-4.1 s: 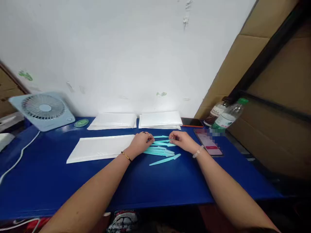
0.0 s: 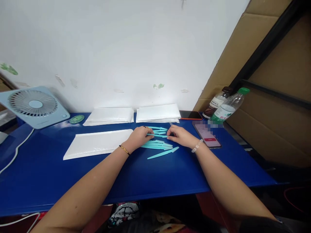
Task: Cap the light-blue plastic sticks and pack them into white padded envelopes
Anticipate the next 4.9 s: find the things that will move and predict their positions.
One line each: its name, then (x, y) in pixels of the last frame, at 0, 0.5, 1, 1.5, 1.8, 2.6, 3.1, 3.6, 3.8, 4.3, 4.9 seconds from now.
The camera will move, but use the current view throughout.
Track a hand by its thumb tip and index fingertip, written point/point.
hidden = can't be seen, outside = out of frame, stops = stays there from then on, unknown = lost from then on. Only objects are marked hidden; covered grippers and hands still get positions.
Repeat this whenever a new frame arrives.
light-blue plastic stick: (163, 153) (163, 153) (163, 153) (163, 153) (163, 153) (163, 153) (163, 153) (163, 153) (163, 153) (161, 148) (159, 139)
left hand: (153, 137)/(153, 137) (151, 134)/(151, 131) (153, 137)/(151, 139) (154, 135)/(152, 135) (156, 141)/(153, 143) (155, 143)/(152, 144) (151, 134)/(149, 133) (156, 146)/(153, 146) (152, 138)/(150, 139) (160, 148)/(157, 146) (154, 136)/(151, 141)
right hand: (168, 137)/(169, 138) (169, 136)/(169, 136) (162, 140)/(163, 140) (170, 143)/(170, 141) (168, 142)/(169, 142) (165, 143)/(167, 143) (171, 135)/(172, 135) (167, 145)/(170, 145) (171, 136)/(174, 137) (172, 152)/(173, 149) (174, 139)/(176, 139)

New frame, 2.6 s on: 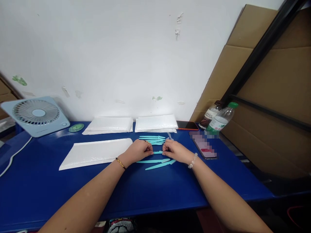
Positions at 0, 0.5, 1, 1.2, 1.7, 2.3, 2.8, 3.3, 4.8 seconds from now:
white padded envelope: (97, 153) (97, 153) (97, 153) (97, 153) (97, 153) (97, 153) (97, 153) (91, 149) (94, 151)
light-blue plastic stick: (161, 165) (161, 165) (161, 165) (161, 165) (159, 158) (157, 149) hidden hidden hidden
left hand: (153, 153)/(151, 154) (149, 143)/(147, 143) (154, 156)/(152, 156) (151, 148)/(149, 148) (158, 159)/(156, 156) (153, 146)/(149, 151) (143, 141)/(142, 141) (122, 159)/(129, 137) (154, 156)/(154, 158)
right hand: (164, 153)/(165, 153) (169, 145)/(170, 145) (165, 155)/(168, 155) (169, 146)/(172, 147) (170, 162)/(171, 159) (172, 149)/(174, 149) (177, 141)/(176, 143) (176, 143)/(175, 145) (170, 154)/(170, 156)

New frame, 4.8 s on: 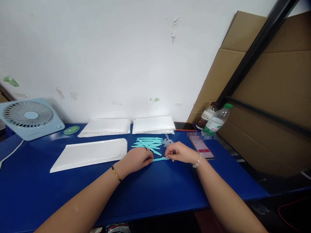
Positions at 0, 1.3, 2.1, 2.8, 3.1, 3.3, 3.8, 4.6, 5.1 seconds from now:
left hand: (151, 158)/(152, 159) (153, 154)/(151, 158) (146, 149)/(145, 151) (146, 149)/(146, 151) (147, 149)/(147, 151) (149, 150)/(148, 151) (147, 149)/(148, 147) (147, 147)/(146, 149) (148, 147)/(146, 149)
right hand: (168, 155)/(168, 157) (165, 155)/(164, 155) (173, 146)/(173, 147) (171, 148)/(170, 149) (165, 149)/(165, 150) (162, 151)/(162, 152) (172, 144)/(168, 145) (170, 148)/(170, 148) (165, 147)/(164, 144)

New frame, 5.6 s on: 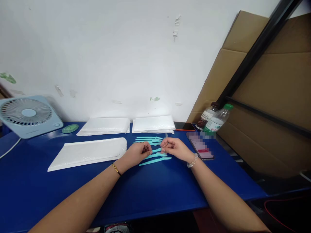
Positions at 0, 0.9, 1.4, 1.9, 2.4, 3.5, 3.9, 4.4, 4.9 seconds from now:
left hand: (152, 151)/(150, 152) (146, 145)/(145, 148) (150, 148)/(149, 151) (144, 143)/(144, 144) (146, 141)/(146, 144) (150, 146)/(149, 149) (145, 146)/(144, 147) (143, 145)/(142, 147) (146, 146)/(146, 146)
right hand: (162, 149)/(162, 146) (169, 145)/(167, 147) (164, 149)/(162, 150) (170, 143)/(168, 143) (169, 139)/(168, 139) (166, 143)/(164, 142) (168, 143)/(167, 144) stops

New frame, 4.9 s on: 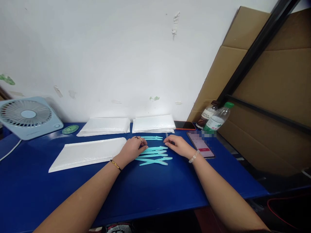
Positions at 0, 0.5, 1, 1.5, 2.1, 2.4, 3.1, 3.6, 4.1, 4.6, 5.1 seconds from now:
bunch of light-blue plastic sticks: (154, 153) (154, 153) (154, 153) (154, 153) (154, 153) (154, 153) (154, 153) (154, 153) (156, 155) (156, 154) (155, 147)
left hand: (147, 146)/(146, 146) (144, 145)/(143, 146) (142, 145)/(142, 148) (143, 143)/(142, 146) (146, 146)/(145, 148) (146, 142)/(148, 139) (142, 144)/(142, 145) (143, 144)/(144, 145) (150, 163)/(151, 152) (150, 158)/(152, 155) (111, 163)/(120, 138)
right hand: (168, 143)/(165, 144) (171, 140)/(170, 141) (167, 143)/(166, 144) (167, 144)/(165, 144) (164, 145)/(163, 146) (167, 140)/(164, 138) (169, 140)/(165, 141) (164, 142)/(160, 143) (159, 164)/(156, 149) (159, 157)/(156, 153) (163, 149)/(164, 148)

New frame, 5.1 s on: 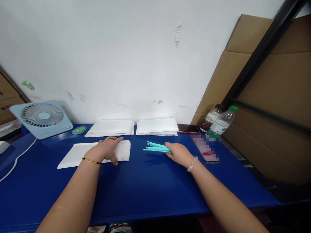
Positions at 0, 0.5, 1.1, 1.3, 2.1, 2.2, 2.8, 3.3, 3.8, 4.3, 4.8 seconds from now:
white padded envelope: (95, 153) (117, 151) (128, 172) (127, 169) (126, 166) (126, 167) (127, 169) (126, 172) (132, 170) (152, 148) (152, 145)
bunch of light-blue plastic sticks: (158, 148) (169, 152) (170, 154) (168, 156) (164, 158) (164, 159) (163, 164) (160, 163) (163, 152) (168, 113) (163, 114)
left hand: (116, 164)/(124, 139) (140, 149)/(143, 145) (141, 186)/(149, 152) (140, 174)/(150, 148) (140, 168)/(147, 145) (140, 169)/(148, 146) (146, 181)/(152, 150) (152, 168)/(153, 149) (157, 141)/(155, 145) (146, 111)/(147, 113) (151, 115)/(152, 115)
right hand: (166, 152)/(167, 151) (176, 165)/(179, 162) (177, 161)/(179, 160) (176, 159)/(177, 159) (175, 152)/(173, 153) (173, 154)/(172, 154) (171, 175)/(165, 151) (167, 166)/(164, 157) (170, 156)/(170, 144) (183, 116)/(186, 101) (171, 117)/(167, 109)

